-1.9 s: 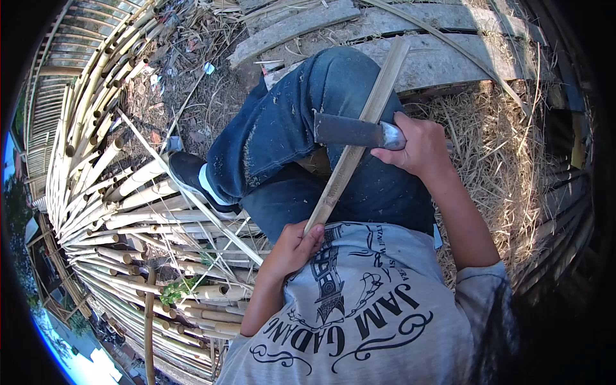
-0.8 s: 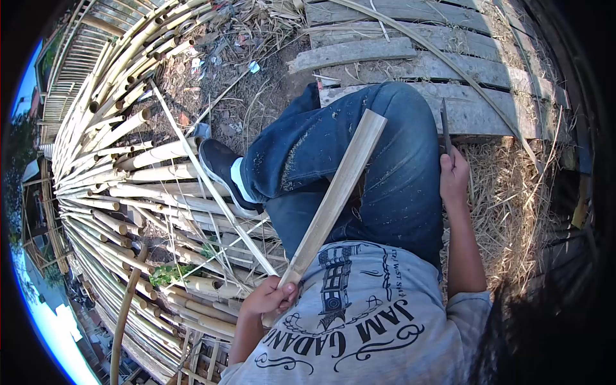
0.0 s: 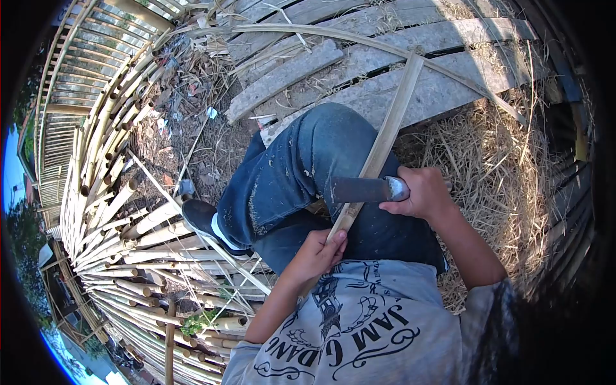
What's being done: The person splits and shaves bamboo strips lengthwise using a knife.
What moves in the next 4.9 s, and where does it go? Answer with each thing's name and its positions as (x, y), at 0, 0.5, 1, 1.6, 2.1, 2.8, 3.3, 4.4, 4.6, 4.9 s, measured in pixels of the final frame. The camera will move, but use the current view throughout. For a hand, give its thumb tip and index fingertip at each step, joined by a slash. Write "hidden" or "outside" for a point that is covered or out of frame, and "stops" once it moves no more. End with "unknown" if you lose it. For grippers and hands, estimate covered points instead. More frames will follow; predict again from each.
flat bamboo strip: (372, 170) (362, 173) (340, 216) (319, 247) (351, 212) (297, 276) (316, 180) (368, 148) (370, 143) (366, 163)
broad-bladed knife: (383, 190) (377, 191) (376, 194) (395, 171) (385, 181) (391, 138) (408, 173) (385, 176) (395, 159) (425, 139)
left hand: (343, 231)/(338, 253) (334, 248)/(330, 266) (316, 282)/(314, 297) (295, 314)/(296, 325) (322, 277)/(319, 289) (282, 333)/(283, 344) (306, 245)/(312, 268) (348, 209)/(344, 239) stops
right hand: (378, 210)/(407, 188) (370, 214)/(402, 186) (365, 218)/(398, 187) (381, 189)/(401, 180) (373, 201)/(399, 180) (393, 152)/(401, 162) (402, 186)/(417, 185) (382, 197)/(412, 170) (388, 171)/(419, 152) (416, 161)/(443, 137)

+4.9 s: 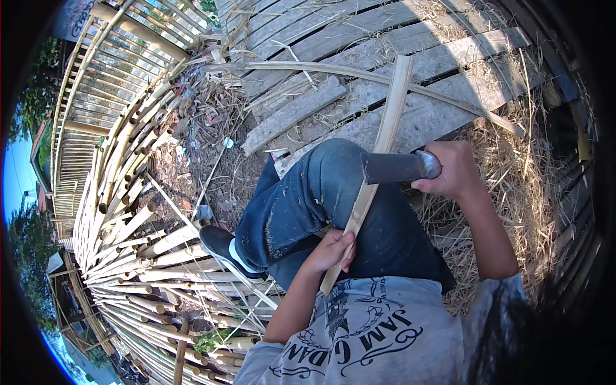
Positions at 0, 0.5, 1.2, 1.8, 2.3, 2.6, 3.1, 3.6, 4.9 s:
flat bamboo strip: (368, 191) (372, 173) (378, 170) (387, 190) (386, 188) (383, 188) (380, 190) (384, 191) (389, 188)
broad-bladed knife: (416, 167) (443, 123) (463, 108) (435, 135) (430, 168) (424, 169) (418, 175) (419, 178) (417, 186)
left hand: (349, 230)/(347, 257) (347, 234)/(346, 259) (356, 230)/(352, 256) (355, 246)/(348, 252) (352, 242)/(348, 250) (353, 241)/(349, 249) (354, 245)/(352, 251) (355, 243)/(354, 249) (356, 250)/(352, 246)
right hand: (407, 187)/(434, 163) (431, 137)/(455, 130) (457, 119)/(471, 124) (439, 144)/(438, 155) (437, 181)/(442, 185) (432, 181)/(438, 181) (419, 189)/(425, 190) (415, 190)/(419, 195) (417, 190)/(419, 193)

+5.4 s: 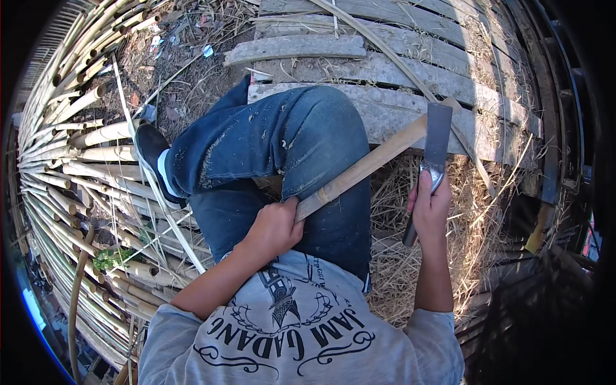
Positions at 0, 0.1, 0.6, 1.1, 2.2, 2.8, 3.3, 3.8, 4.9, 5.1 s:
broad-bladed knife: (433, 166) (434, 168) (436, 167) (435, 168) (421, 174) (393, 191) (374, 199) (365, 208) (437, 155) (427, 158)
left hand: (298, 218)/(292, 212) (298, 218)/(292, 212) (298, 216)/(292, 211) (297, 218)/(292, 211) (296, 218)/(293, 212) (296, 218)/(292, 210) (297, 219)/(291, 211) (296, 217)/(293, 212) (299, 212)/(286, 223) (297, 213)/(285, 223)
right hand: (423, 171)/(419, 172) (422, 176)/(419, 177) (427, 173)/(422, 175) (428, 175)/(422, 182) (408, 187)/(405, 184) (391, 199)/(389, 203) (373, 209)/(377, 208) (362, 215)/(364, 214) (426, 165)/(429, 166) (417, 164)/(415, 169)

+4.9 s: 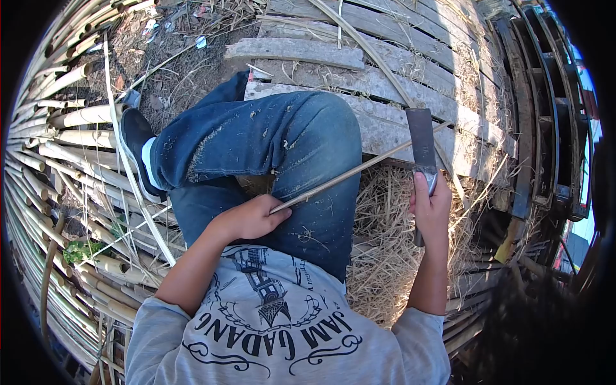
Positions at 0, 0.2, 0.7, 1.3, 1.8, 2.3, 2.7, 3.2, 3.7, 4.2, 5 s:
flat bamboo strip: (345, 176) (340, 175) (342, 175) (341, 173) (340, 175) (340, 175) (345, 175) (344, 177) (347, 175) (348, 169) (320, 187)
broad-bladed knife: (424, 167) (416, 168) (398, 179) (389, 180) (376, 187) (367, 194) (376, 189) (356, 198) (370, 191) (387, 170) (343, 200)
left hand: (291, 212)/(275, 222) (288, 213)/(274, 223) (289, 215)/(276, 223) (291, 214)/(277, 224) (291, 214)/(274, 226) (292, 213)/(276, 224) (294, 212)/(278, 224) (294, 212)/(278, 222) (293, 213)/(280, 220) (286, 215)/(275, 220) (263, 230)/(253, 240)
right hand: (415, 175)/(416, 176) (408, 174)/(404, 178) (394, 187)/(390, 190) (386, 187)/(389, 190) (372, 194)/(372, 193) (359, 203)/(364, 204) (365, 197)/(369, 198) (349, 207)/(358, 206) (364, 197)/(363, 199) (378, 180)/(382, 182) (336, 210)/(342, 213)

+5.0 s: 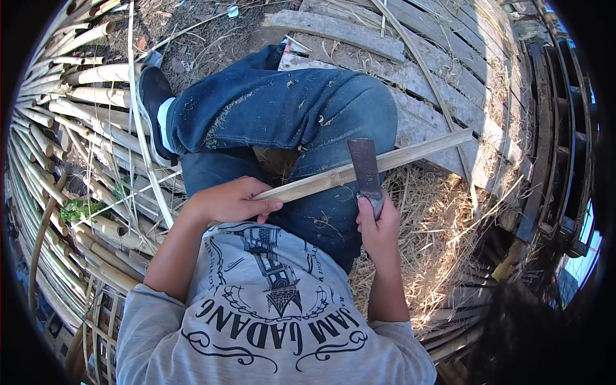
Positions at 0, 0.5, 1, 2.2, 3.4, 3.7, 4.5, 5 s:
flat bamboo strip: (348, 172) (362, 171) (361, 173) (355, 176) (354, 176) (355, 176) (354, 176) (371, 172)
broad-bladed knife: (370, 190) (383, 195) (378, 200) (377, 206) (369, 207) (371, 208) (358, 210) (368, 207)
left hand: (283, 208)/(268, 218) (299, 211)/(288, 215) (301, 211)/(291, 213) (294, 220)/(285, 223) (290, 214)/(283, 219) (291, 214)/(282, 220) (290, 214)/(284, 218) (316, 211)/(301, 214)
right hand: (361, 199)/(365, 203) (374, 204)/(373, 204) (381, 203)/(379, 201) (371, 212)/(367, 222) (356, 215)/(357, 218) (363, 215)/(363, 229) (346, 218)/(349, 228) (355, 213)/(356, 229)

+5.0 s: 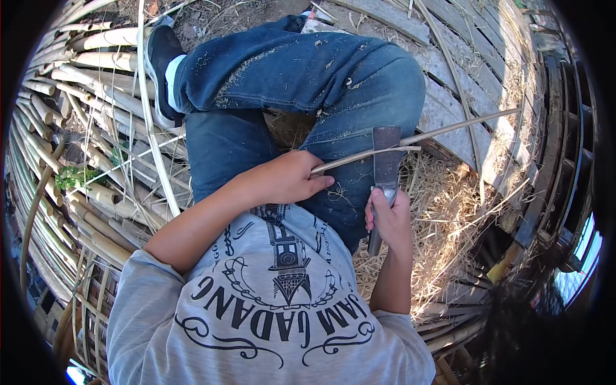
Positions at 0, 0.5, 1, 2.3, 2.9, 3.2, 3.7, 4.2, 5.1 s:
flat bamboo strip: (393, 145) (379, 150) (367, 155) (390, 125) (391, 113) (388, 111) (386, 110) (390, 109) (392, 111)
broad-bladed knife: (386, 183) (382, 179) (385, 183) (386, 166) (370, 161) (361, 157) (359, 157) (356, 157) (353, 157)
left hand: (332, 181)/(314, 184) (310, 195)/(299, 184) (278, 193)/(267, 192) (299, 149)/(291, 144) (279, 132)/(283, 126) (277, 127)/(281, 121) (277, 127)/(286, 117) (287, 130)/(297, 111) (291, 116)/(289, 97)
right hand: (372, 188)/(370, 206) (370, 183)/(368, 194) (373, 187)/(370, 201) (371, 170)/(365, 191) (359, 167)/(352, 193) (350, 164)/(343, 190) (347, 166)/(345, 190) (345, 168)/(340, 189) (347, 168)/(334, 194)

